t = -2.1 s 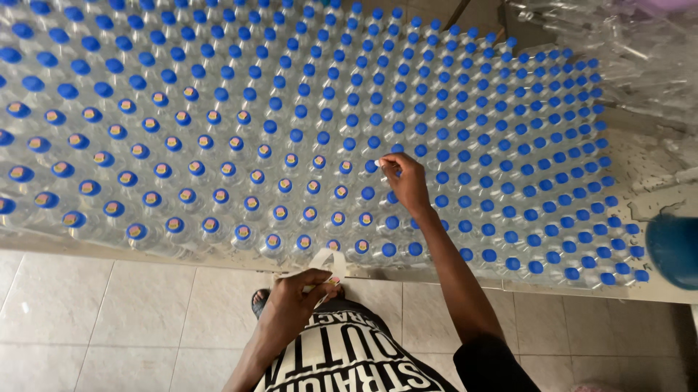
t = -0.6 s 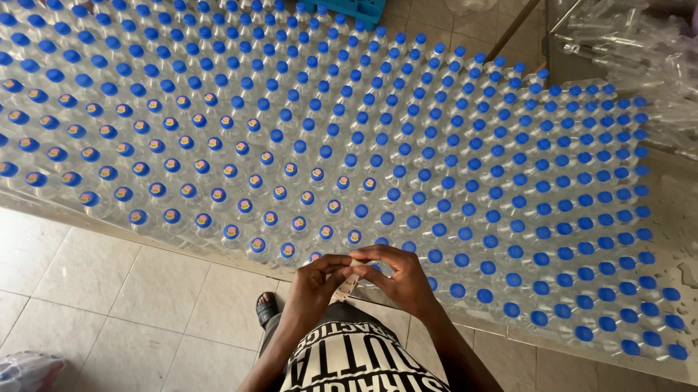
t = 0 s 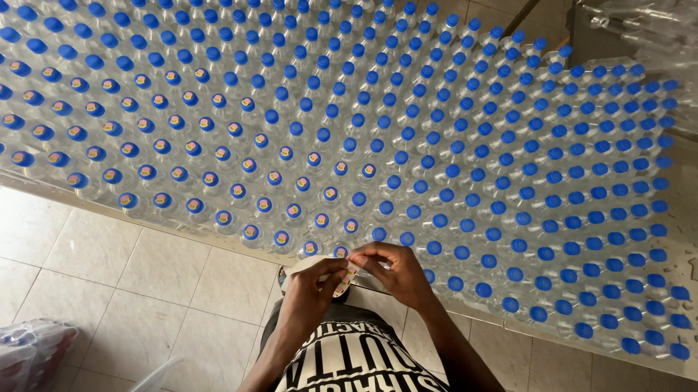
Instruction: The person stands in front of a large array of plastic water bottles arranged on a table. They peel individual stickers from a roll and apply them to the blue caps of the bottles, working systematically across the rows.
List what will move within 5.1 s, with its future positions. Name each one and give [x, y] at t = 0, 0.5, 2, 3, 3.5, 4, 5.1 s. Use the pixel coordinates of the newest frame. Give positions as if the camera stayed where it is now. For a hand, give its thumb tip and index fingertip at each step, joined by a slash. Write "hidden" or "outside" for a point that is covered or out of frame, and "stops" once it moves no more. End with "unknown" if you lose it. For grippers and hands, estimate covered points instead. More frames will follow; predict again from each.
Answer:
white sticker backing strip: [344, 279] [311, 270] [333, 229] [324, 244] [347, 237] [344, 229] [345, 227]
small pink and yellow sticker: [350, 262] [319, 255] [359, 196] stops
small pink and yellow sticker: hidden hidden hidden [360, 253] [401, 180] [395, 180] [395, 179]
left hand: [343, 274]/[349, 267] [314, 260]/[321, 256] [333, 246]/[337, 242] [356, 262]/[360, 254] [355, 262]/[354, 252] [351, 256]/[349, 247] [359, 250]/[360, 242]
right hand: [356, 259]/[347, 258] [323, 252]/[319, 249] [359, 215]/[358, 194] [368, 254]/[361, 246] [403, 185]/[401, 180] [397, 185]/[395, 179] [362, 248]/[361, 232]

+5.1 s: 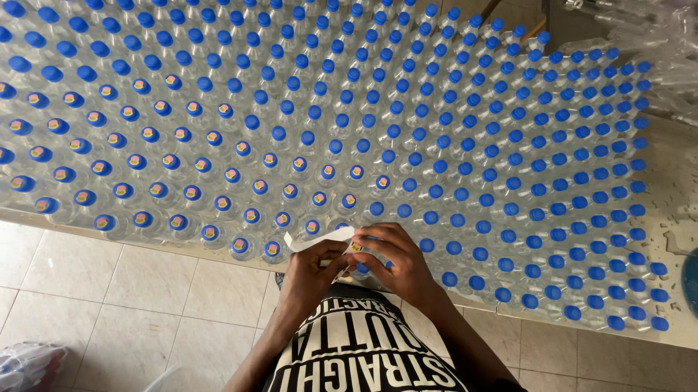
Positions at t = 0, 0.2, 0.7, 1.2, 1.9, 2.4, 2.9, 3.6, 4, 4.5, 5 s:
white sticker backing strip: [336, 235] [342, 249] [338, 247] [347, 241] [348, 239] [349, 240] [342, 238] [345, 244] [353, 244] stops
small pink and yellow sticker: [357, 246] [358, 251] [361, 252] [381, 203] stops
small pink and yellow sticker: hidden hidden hidden hidden hidden hidden hidden [364, 262] [383, 242] [410, 206] [404, 208]
left hand: [351, 257]/[352, 248] [358, 258]/[363, 248] [355, 256]/[362, 251] [348, 256]/[353, 252] [346, 253]/[350, 248] [348, 251]/[350, 248] [356, 253]/[362, 253] [358, 267]/[362, 264] [361, 269]/[364, 265] [356, 269]/[359, 264] [352, 258]/[354, 258]
right hand: [355, 256]/[353, 240] [362, 255]/[359, 243] [367, 251]/[359, 245] [385, 204]/[384, 199] [377, 219]/[375, 208] [381, 225]/[378, 205] [356, 261]/[357, 246] [367, 261]/[364, 260] [387, 243]/[384, 241] [412, 207]/[411, 202] [407, 231]/[402, 210]

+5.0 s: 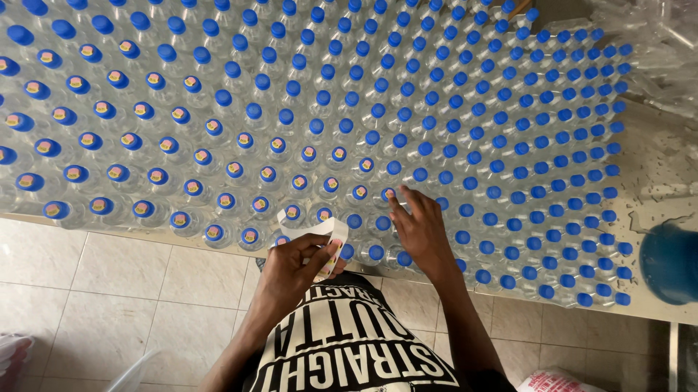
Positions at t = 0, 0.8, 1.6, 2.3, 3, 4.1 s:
small pink and yellow sticker: hidden [369, 259] [389, 220] stops
small pink and yellow sticker: hidden hidden hidden hidden [368, 267] [359, 218]
left hand: [335, 249]/[337, 248] [361, 265]/[368, 261] [329, 254]/[333, 247] [340, 250]/[344, 245] [362, 276]/[364, 271] [325, 263]/[323, 253]
right hand: [391, 218]/[387, 197] [379, 260]/[371, 253] [392, 225]/[390, 218] [394, 249]/[386, 227] [376, 273]/[373, 266] [360, 222]/[360, 218]

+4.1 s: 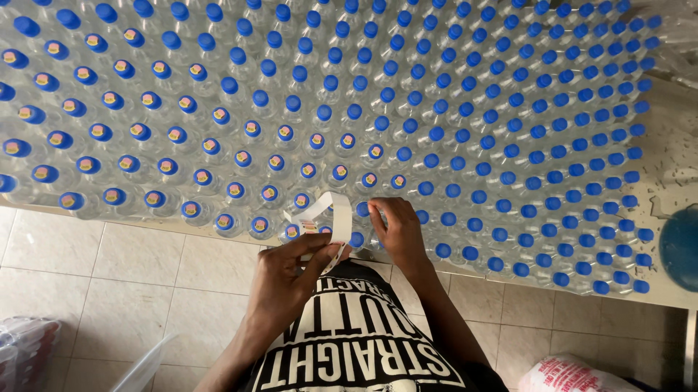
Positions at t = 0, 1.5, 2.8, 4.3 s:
white sticker backing strip: [339, 213] [344, 209] [359, 201] [353, 199]
small pink and yellow sticker: hidden [379, 253] [424, 214] [423, 215]
left hand: [335, 250]/[333, 241] [371, 258]/[378, 254] [350, 243]/[354, 238] [370, 251]/[375, 244]
right hand: [369, 209]/[370, 205] [385, 256]/[381, 248] [426, 222]/[423, 213] [385, 246]/[379, 236]

